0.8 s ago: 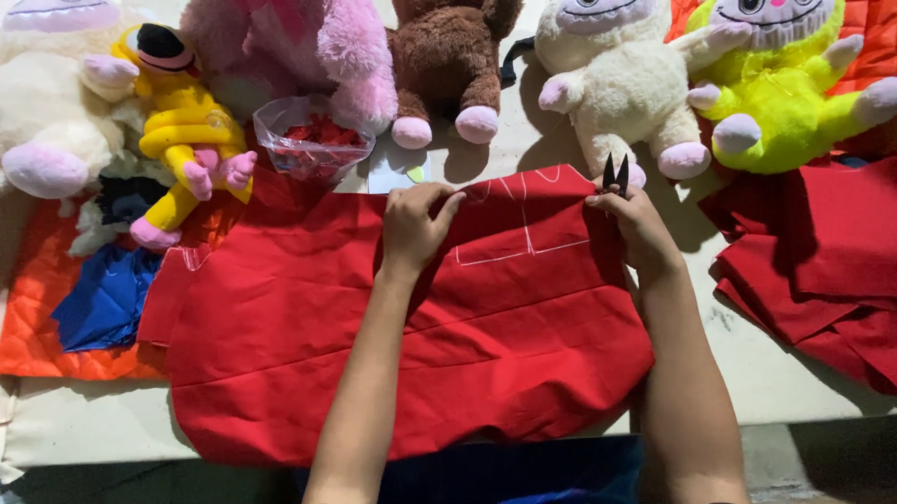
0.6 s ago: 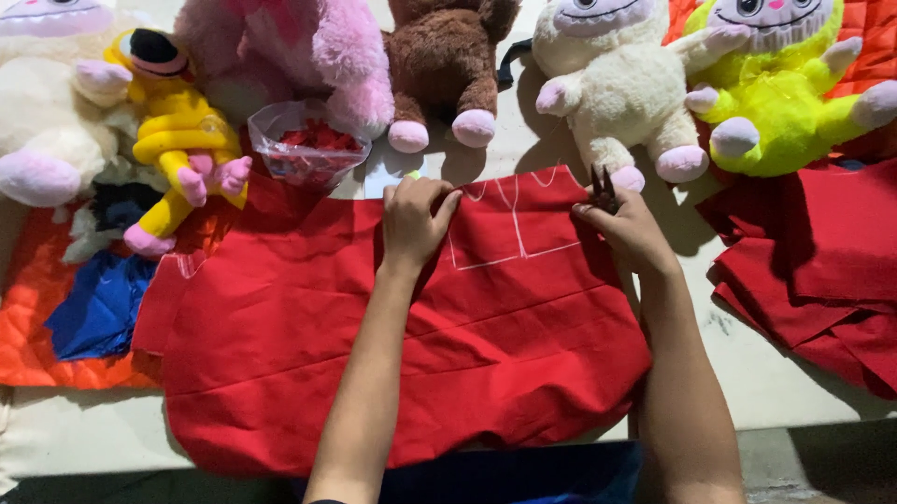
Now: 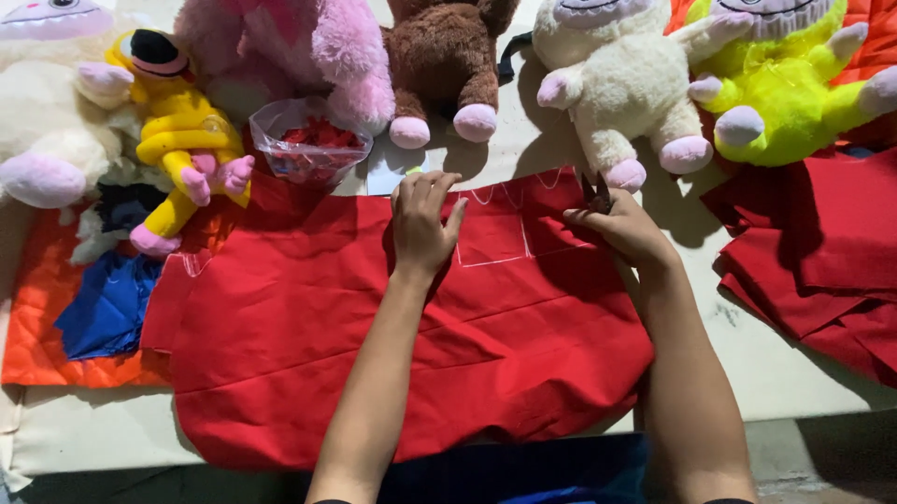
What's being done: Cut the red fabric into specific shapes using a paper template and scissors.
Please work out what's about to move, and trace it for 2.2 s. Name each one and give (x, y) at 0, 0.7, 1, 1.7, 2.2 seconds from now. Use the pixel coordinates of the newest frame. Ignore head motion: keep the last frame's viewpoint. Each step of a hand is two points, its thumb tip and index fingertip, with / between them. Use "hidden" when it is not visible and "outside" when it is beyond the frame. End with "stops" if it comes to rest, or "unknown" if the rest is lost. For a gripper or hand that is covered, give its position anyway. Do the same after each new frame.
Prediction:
large red fabric with chalk outlines: (423, 326) (422, 333) (445, 338) (490, 299) (501, 264)
small black thread snips: (596, 195) (612, 201) (581, 216) (691, 167) (704, 159)
left hand: (464, 200)/(457, 179) (506, 238)/(487, 235) (550, 238)/(533, 232) (392, 398)/(362, 441) (363, 241)/(344, 226)
right hand: (558, 214)/(571, 218) (567, 194)/(585, 166) (558, 223)/(544, 230) (648, 178)/(664, 167) (671, 144)/(682, 152)

